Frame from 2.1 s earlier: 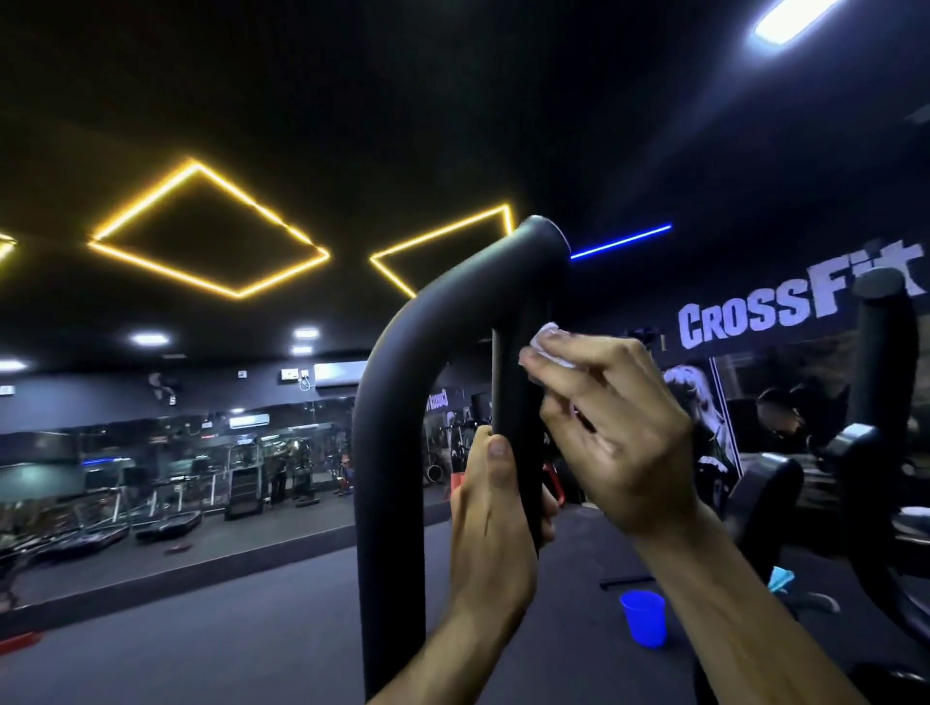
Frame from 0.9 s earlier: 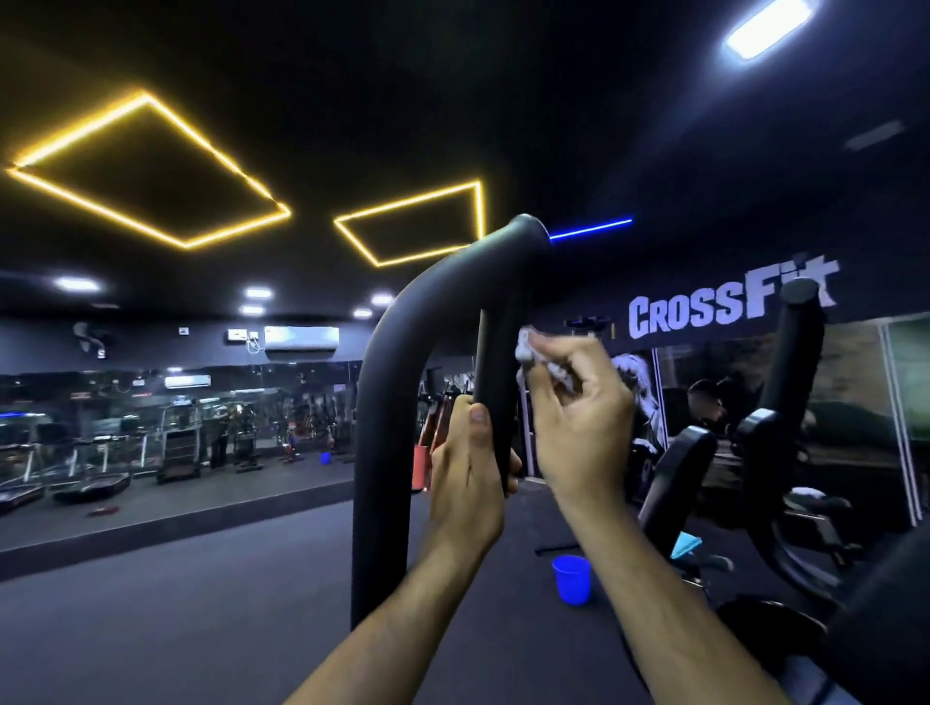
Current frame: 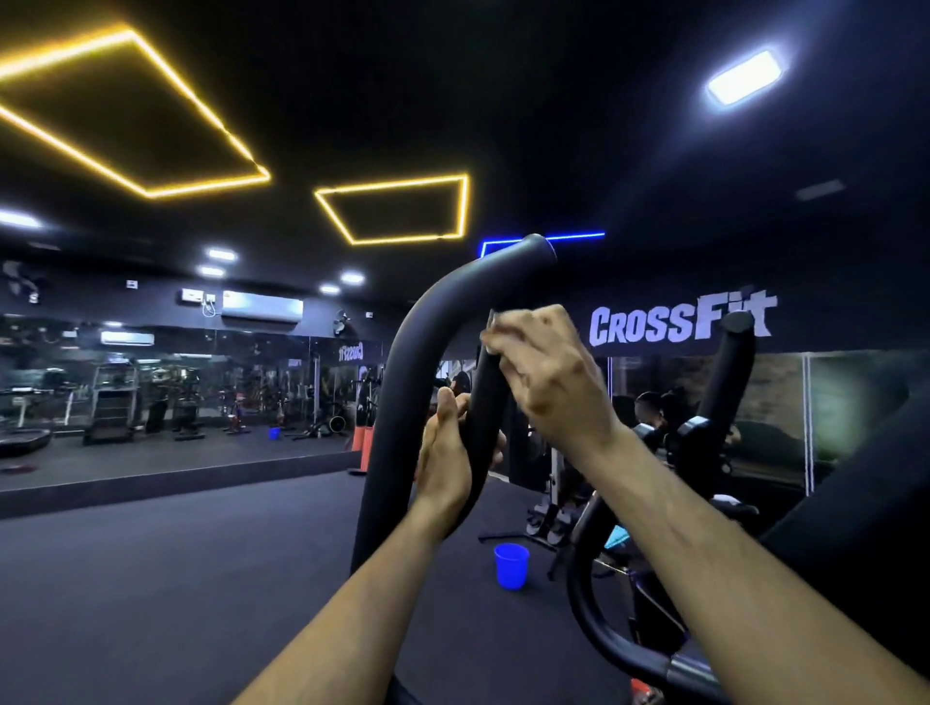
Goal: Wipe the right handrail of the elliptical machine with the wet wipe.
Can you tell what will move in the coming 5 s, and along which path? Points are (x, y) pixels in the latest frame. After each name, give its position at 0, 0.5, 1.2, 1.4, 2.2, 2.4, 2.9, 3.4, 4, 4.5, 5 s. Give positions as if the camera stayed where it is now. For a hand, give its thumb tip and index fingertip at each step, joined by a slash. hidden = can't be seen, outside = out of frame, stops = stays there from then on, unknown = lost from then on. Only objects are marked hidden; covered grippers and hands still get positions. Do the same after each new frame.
white wet wipe: hidden hidden hidden hidden (518, 312) (516, 357) (512, 383) hidden hidden (411, 556) (502, 331)
left hand: (448, 378)/(501, 411) (448, 386)/(500, 414) (443, 401)/(486, 408) (443, 399)/(489, 409) (443, 407)/(488, 412) (443, 403)/(490, 412) (450, 401)/(488, 408) (441, 464)/(457, 433) (354, 554)/(337, 518) (389, 580)/(369, 536) (457, 511)/(477, 476)
right hand: (502, 347)/(494, 334) (505, 351)/(485, 343) (488, 466)/(471, 473) (489, 386)/(477, 386) (534, 311)/(525, 298) (529, 358)/(523, 347) (524, 386)/(518, 378) (457, 525)/(455, 523) (446, 501)/(436, 496) (437, 547)/(416, 524) (520, 333)/(503, 317)

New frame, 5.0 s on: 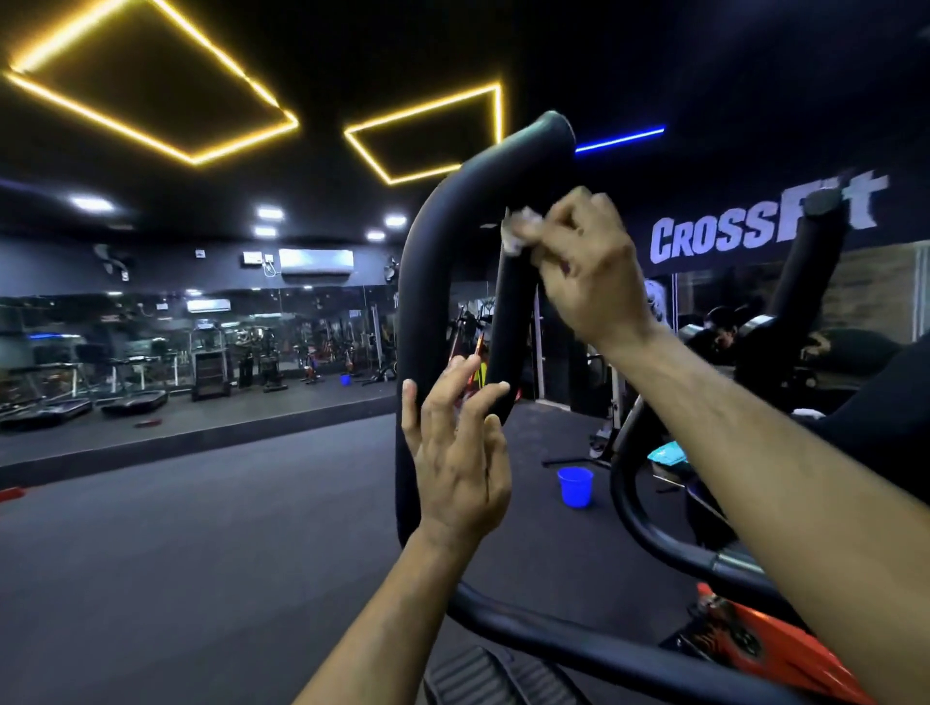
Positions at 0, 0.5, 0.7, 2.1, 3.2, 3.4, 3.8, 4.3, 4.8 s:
white wet wipe: (516, 233) (486, 374) (495, 444) (417, 514) (425, 546) (422, 535) (425, 574) hidden hidden
left hand: (484, 419)/(500, 384) (447, 422)/(406, 376) (410, 440)/(397, 402) (388, 399)/(439, 396) (406, 392)/(452, 420) (405, 393)/(451, 417) (405, 392)/(438, 416) (408, 394)/(441, 420) (403, 404)/(430, 406)
right hand: (536, 232)/(516, 218) (494, 387)/(488, 368) (494, 447)/(491, 438) (416, 495)/(421, 506) (423, 572)/(409, 576) (434, 523)/(429, 516) (428, 572)/(445, 554) (425, 475)/(436, 469) (448, 626)/(476, 603)

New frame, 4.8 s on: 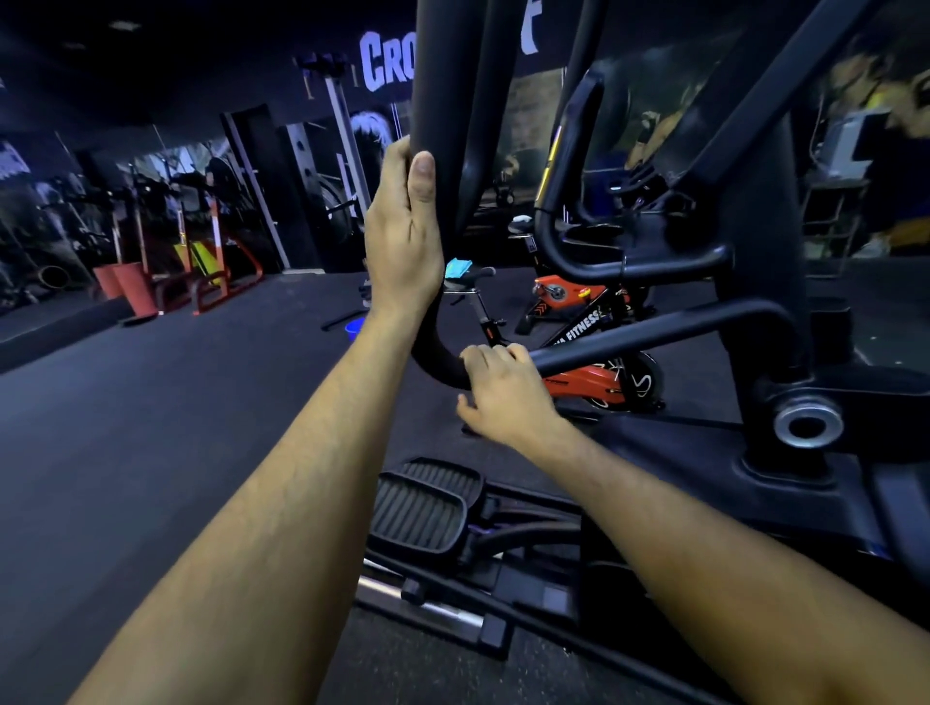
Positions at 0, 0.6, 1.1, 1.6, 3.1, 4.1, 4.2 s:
white wet wipe: hidden hidden hidden hidden (432, 322) (467, 363) (491, 358)
left hand: (415, 158)/(431, 164) (521, 401)/(533, 331) (557, 391)/(543, 317) (610, 347)/(601, 342) (454, 417)/(442, 375) (507, 398)/(509, 355) (499, 406)/(497, 365)
right hand: (460, 401)/(473, 374) (518, 364)/(515, 353) (555, 376)/(588, 351) (631, 326)/(631, 326) (409, 298)/(408, 294) (464, 350)/(464, 366) (485, 351)/(478, 373)

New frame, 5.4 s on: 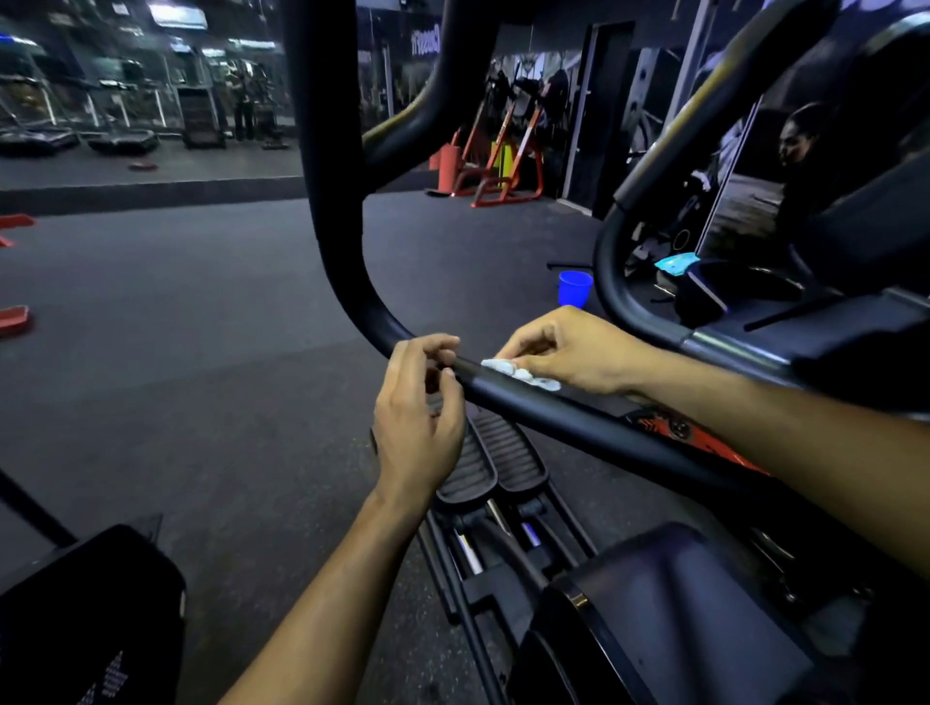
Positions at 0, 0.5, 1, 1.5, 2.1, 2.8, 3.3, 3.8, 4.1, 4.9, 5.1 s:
white wet wipe: (519, 374) (581, 398) (600, 407) (720, 452) (831, 492) outside outside outside (921, 562) (702, 453) (666, 440)
left hand: (439, 372)/(452, 344) (499, 367)/(519, 340) (515, 382)/(553, 343) (643, 409)/(683, 388) (779, 457)/(810, 446) (892, 508)/(829, 483) (856, 509)/(815, 495) (690, 467)/(744, 451) (660, 469)/(708, 441) (511, 418)/(560, 386) (461, 395)/(508, 367)
right hand: (501, 368)/(497, 376) (571, 387)/(568, 406) (598, 393)/(590, 413) (737, 436)/(698, 449) (840, 496)/(809, 503) outside/(922, 644) outside outside outside (730, 512)/(729, 451) (681, 483)/(686, 431)

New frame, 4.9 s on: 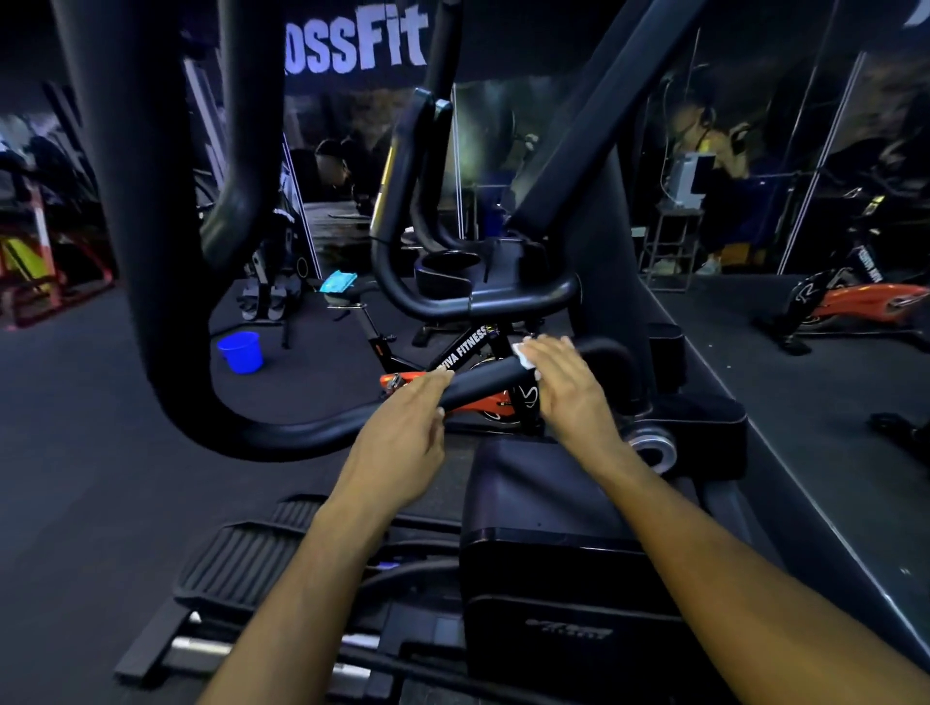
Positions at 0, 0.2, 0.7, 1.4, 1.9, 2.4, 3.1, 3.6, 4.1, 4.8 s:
white wet wipe: (523, 355) (506, 360) (416, 397) (216, 378) (131, 412) (205, 469) (287, 533) (237, 471) (268, 465) (294, 459)
left hand: (434, 412)/(444, 369) (391, 425)/(412, 379) (266, 461)/(289, 455) (151, 484)/(163, 462) (120, 489)/(128, 472) (104, 503)/(109, 485) (143, 519)/(151, 496) (175, 494)/(148, 461) (255, 471)/(268, 458) (273, 460)/(282, 442)
right hand: (554, 370)/(531, 344) (531, 373)/(510, 349) (439, 406)/(415, 379) (231, 371)/(211, 349) (138, 374)/(171, 373) (125, 413)/(167, 390) (276, 504)/(286, 508) (239, 495)/(214, 463) (260, 473)/(251, 469) (284, 480)/(280, 468)

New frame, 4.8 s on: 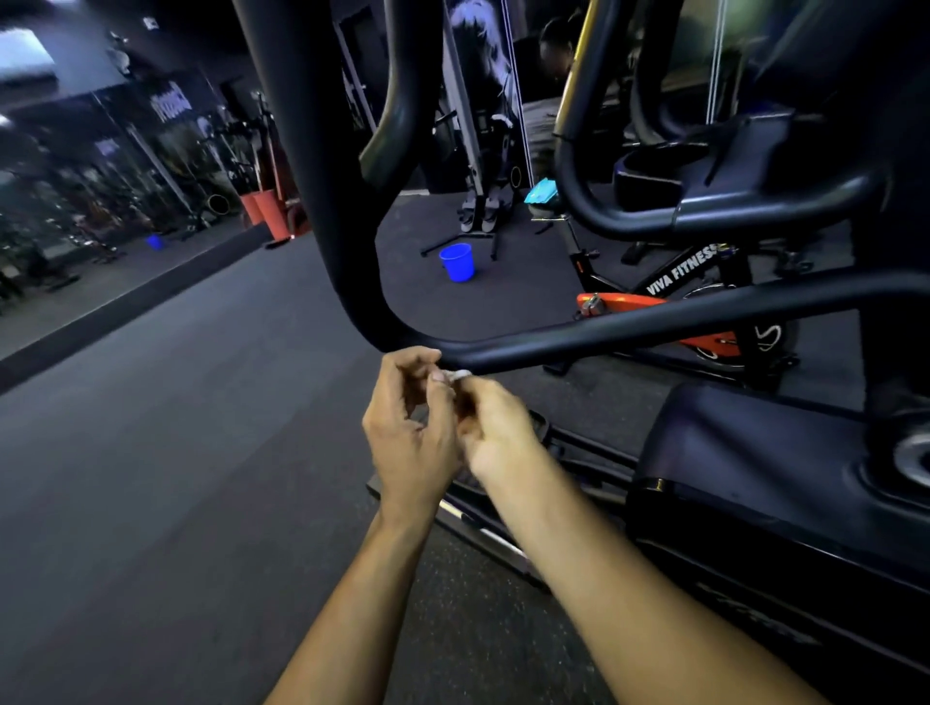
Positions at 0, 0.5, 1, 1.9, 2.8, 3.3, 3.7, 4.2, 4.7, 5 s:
white wet wipe: (456, 375) (486, 375) (584, 357) (656, 349) (784, 327) (825, 323) (914, 332) outside outside outside
left hand: (428, 376)/(435, 361) (463, 374)/(472, 356) (511, 348)/(521, 333) (609, 318)/(627, 300) (726, 284)/(745, 270) (781, 274)/(802, 260) (827, 292)/(845, 267) (830, 294)/(839, 273) (823, 305)/(844, 272) (742, 308)/(760, 264)
right hand: (448, 392)/(443, 381) (480, 391)/(475, 377) (589, 371)/(600, 348) (654, 353)/(665, 334) (780, 324)/(796, 309) (822, 320)/(841, 305) (897, 334)/(916, 322) outside outside outside

